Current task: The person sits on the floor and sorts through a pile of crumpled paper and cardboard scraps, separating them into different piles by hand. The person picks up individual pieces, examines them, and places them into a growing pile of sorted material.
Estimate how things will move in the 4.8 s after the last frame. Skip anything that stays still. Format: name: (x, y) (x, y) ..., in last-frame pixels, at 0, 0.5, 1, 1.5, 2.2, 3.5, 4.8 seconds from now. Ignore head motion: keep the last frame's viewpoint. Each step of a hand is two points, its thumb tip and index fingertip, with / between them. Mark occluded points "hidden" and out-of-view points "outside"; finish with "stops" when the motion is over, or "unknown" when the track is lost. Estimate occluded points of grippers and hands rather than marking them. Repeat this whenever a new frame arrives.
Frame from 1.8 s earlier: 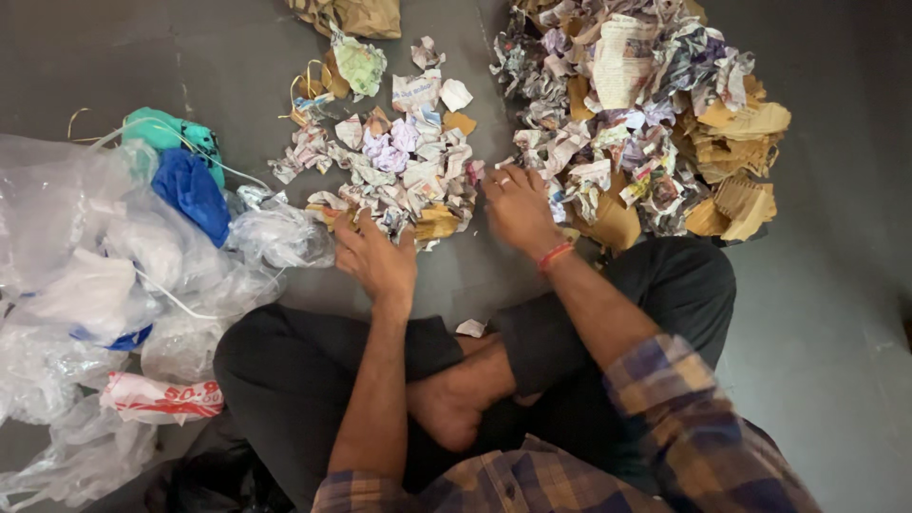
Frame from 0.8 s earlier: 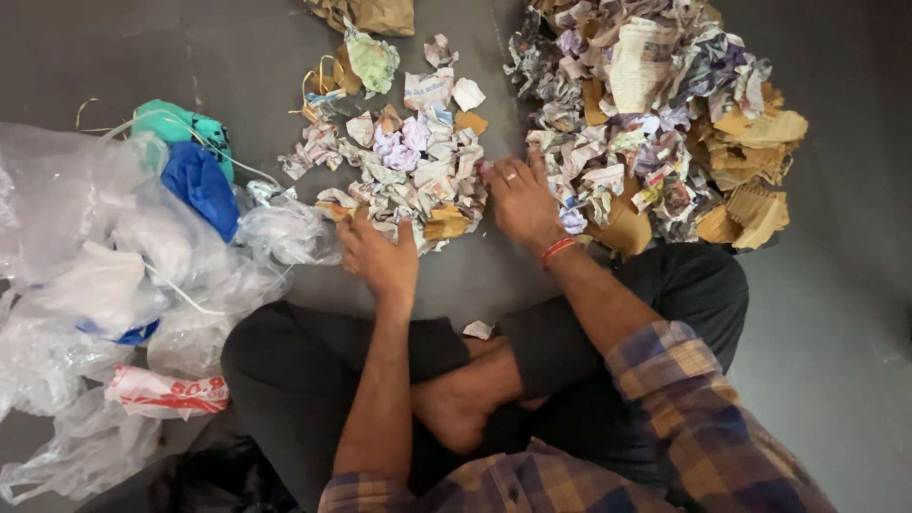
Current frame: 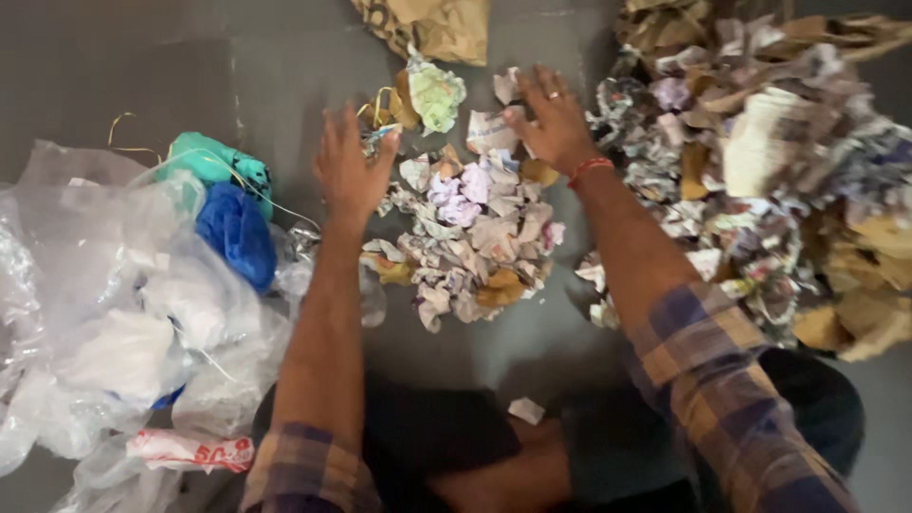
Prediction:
small heap of paper scraps: (467, 221) (467, 199) (457, 218) (454, 236) (470, 243) stops
left hand: (394, 139)/(348, 106) (406, 150)/(377, 120) (417, 193)/(382, 158) (329, 270)/(328, 257) (436, 247)/(409, 222) (527, 293)/(524, 262) (511, 257)/(510, 247)
right hand: (510, 119)/(521, 77) (502, 129)/(503, 100) (488, 169)/(496, 140) (486, 208)/(499, 176) (507, 163)/(503, 137) (538, 291)/(537, 276) (596, 47)/(620, 3)

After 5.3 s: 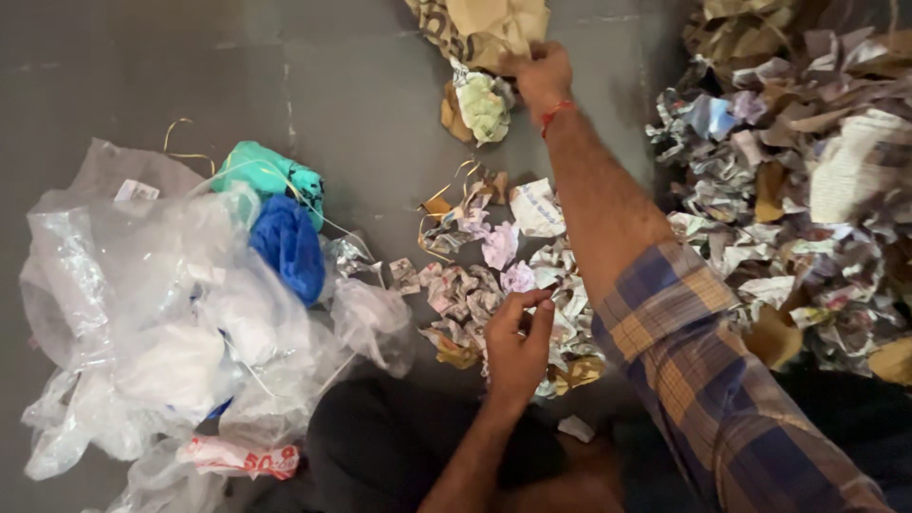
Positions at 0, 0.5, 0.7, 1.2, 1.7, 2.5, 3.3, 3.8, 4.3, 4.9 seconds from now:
brown paper bag: (482, 29) (436, 117) (508, 129) (582, 307) (658, 384) (639, 444) (580, 373) (646, 118) (667, 46) (635, 85)
left hand: (547, 302)/(545, 297) (512, 295)/(510, 287) (500, 295)/(497, 285) (526, 347)/(510, 298) (571, 389)/(572, 353) (553, 428)/(564, 349) (532, 351)/(488, 312) (519, 330)/(513, 301) (537, 325)/(535, 305) (516, 318)/(511, 308)
right hand: (503, 54)/(521, 48) (494, 178)/(503, 179) (546, 207)/(560, 214) (582, 406)/(609, 387) (590, 386)/(600, 341) (617, 397)/(619, 341) (556, 411)/(564, 351) (587, 147)/(642, 109) (609, 80)/(655, 90) (554, 278)/(571, 248)

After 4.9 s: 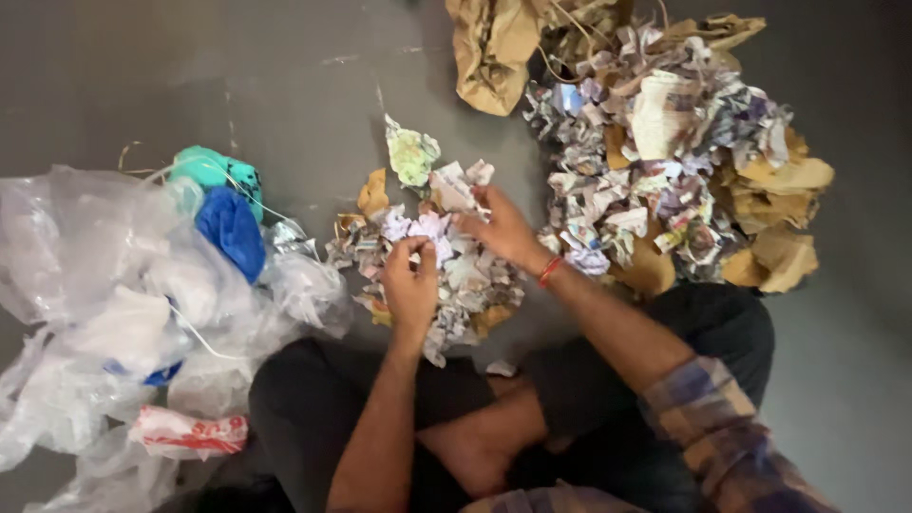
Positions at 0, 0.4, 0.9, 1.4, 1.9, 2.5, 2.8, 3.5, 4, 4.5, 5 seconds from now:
green crumpled paper: (412, 152) (412, 152) (410, 145) (486, 280) (488, 277) (487, 207) (516, 151) (538, 149) stops
lilac crumpled paper: hidden hidden hidden hidden hidden hidden hidden (434, 252) (437, 252) (480, 278) (481, 280)
left hand: (430, 245)/(425, 239) (431, 256)/(428, 250) (419, 250)/(401, 237) (483, 281)/(474, 258) (487, 293)/(476, 252) (468, 273)/(461, 243) (458, 272)/(462, 252) (406, 265)/(395, 256) (400, 267)/(388, 261) (488, 285)/(473, 252) (465, 280)/(475, 269)
right hand: (460, 215)/(473, 193) (403, 216)/(396, 178) (402, 182)/(409, 159) (490, 295)/(491, 257) (492, 273)/(492, 253) (499, 214)/(503, 195) (531, 171)/(524, 148) (485, 272)/(482, 241) (431, 280)/(427, 263) (484, 271)/(483, 260) (477, 290)/(472, 271)

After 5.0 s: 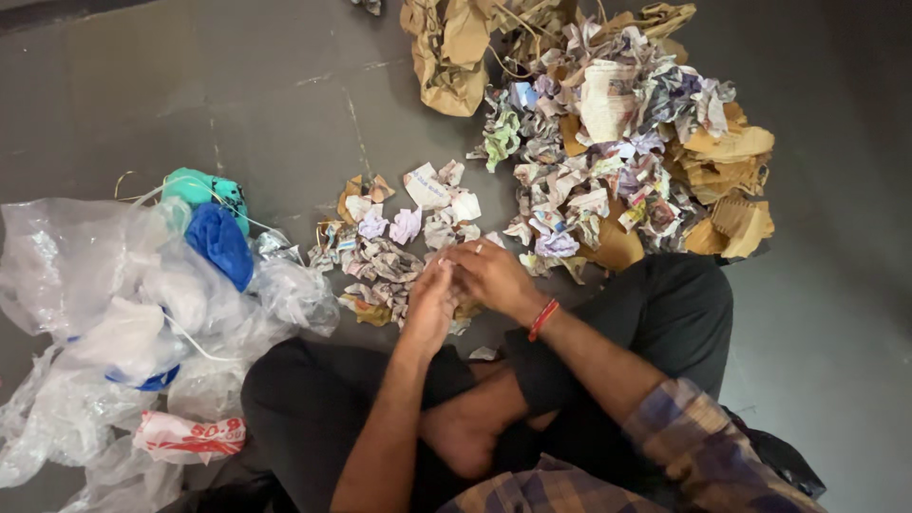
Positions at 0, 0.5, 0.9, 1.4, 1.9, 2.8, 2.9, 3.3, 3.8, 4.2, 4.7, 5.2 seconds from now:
lilac crumpled paper: (452, 264) (451, 265) (521, 91) (528, 63) stops
small newspaper scrap: hidden hidden hidden (432, 288) (451, 267) (453, 264) (455, 263) (453, 268) (492, 200) (547, 103) hidden hidden
left hand: (445, 270)/(455, 259) (436, 262)/(454, 270) (453, 269)/(439, 255) (440, 298)/(438, 285) (443, 272)/(445, 268) (446, 267)/(446, 262) (450, 272)/(452, 260) (449, 275)/(451, 273) (456, 274)/(459, 267) (433, 282)/(427, 278) (449, 275)/(436, 268) (449, 264)/(450, 257)
right hand: (455, 277)/(448, 259) (453, 276)/(444, 252) (524, 104)/(533, 94) (505, 198)/(511, 185) (475, 277)/(470, 240) (461, 270)/(457, 251) (462, 277)/(458, 250) (462, 273)/(453, 261) (495, 211)/(485, 203) (536, 118)/(539, 105) (493, 276)/(492, 255) (466, 271)/(459, 254)

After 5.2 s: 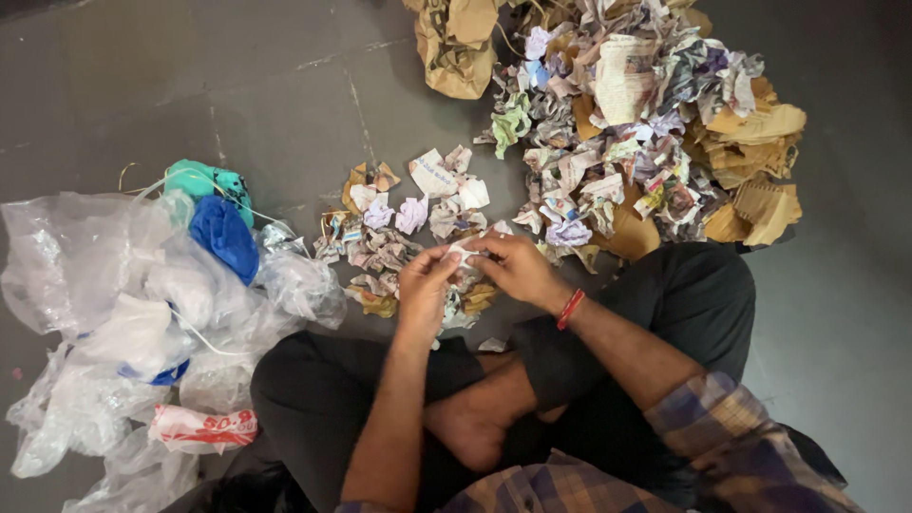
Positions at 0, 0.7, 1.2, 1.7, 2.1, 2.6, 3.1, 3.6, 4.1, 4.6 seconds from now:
white newspaper scrap: (462, 254) (462, 255) (454, 254) (460, 270) (526, 123) hidden hidden hidden hidden hidden
left hand: (454, 255)/(456, 247) (461, 263)/(459, 248) (451, 261)/(456, 255) (452, 263)/(451, 256) (466, 264)/(467, 256) (463, 271)/(456, 257) (474, 277)/(470, 272) (462, 253)/(467, 255) (462, 257)/(463, 250) (461, 264)/(461, 246)
right hand: (471, 262)/(464, 245) (483, 259)/(465, 247) (469, 263)/(461, 248) (468, 277)/(452, 256) (526, 126)/(522, 112) (510, 252)/(506, 235) (504, 255)/(499, 237) (468, 283)/(467, 245) (477, 258)/(471, 243) (477, 272)/(462, 253)

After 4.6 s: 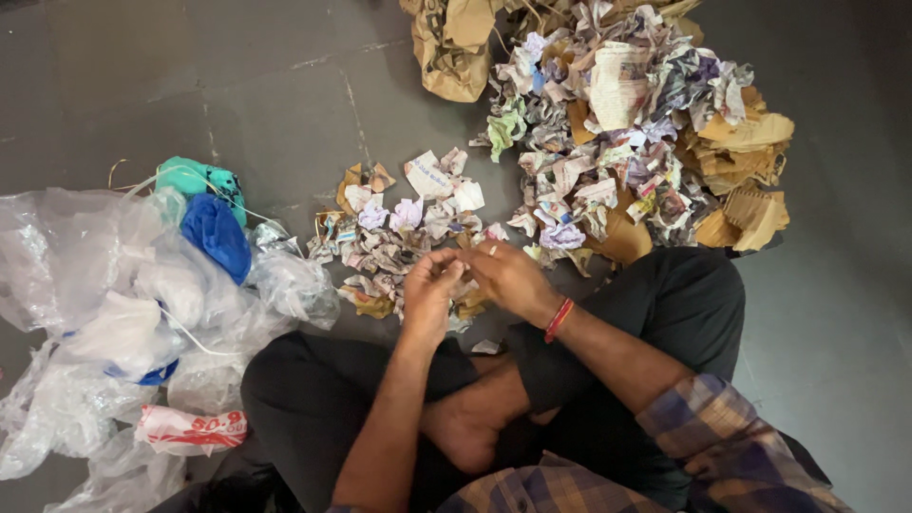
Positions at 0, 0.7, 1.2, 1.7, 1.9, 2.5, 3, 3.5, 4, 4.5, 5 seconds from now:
crumpled newspaper scrap: hidden hidden (413, 244) (474, 258) (474, 260) (461, 260) (468, 261) (467, 268) (548, 118) hidden hidden
left hand: (456, 264)/(456, 246) (437, 261)/(430, 251) (423, 256)/(424, 245) (466, 262)/(459, 240) (466, 258)/(469, 254) (461, 261)/(462, 256) (460, 266)/(462, 252) (459, 264)/(466, 266) (457, 279)/(445, 263) (459, 278)/(444, 252) (458, 265)/(458, 259)
right hand: (472, 272)/(458, 254) (541, 128)/(546, 118) (506, 245)/(501, 238) (481, 260)/(474, 244) (483, 263)/(467, 247) (483, 279)/(460, 248) (490, 266)/(470, 240) (487, 272)/(459, 255) (545, 116)/(549, 111) (512, 235)/(506, 226) (486, 259)/(482, 232)

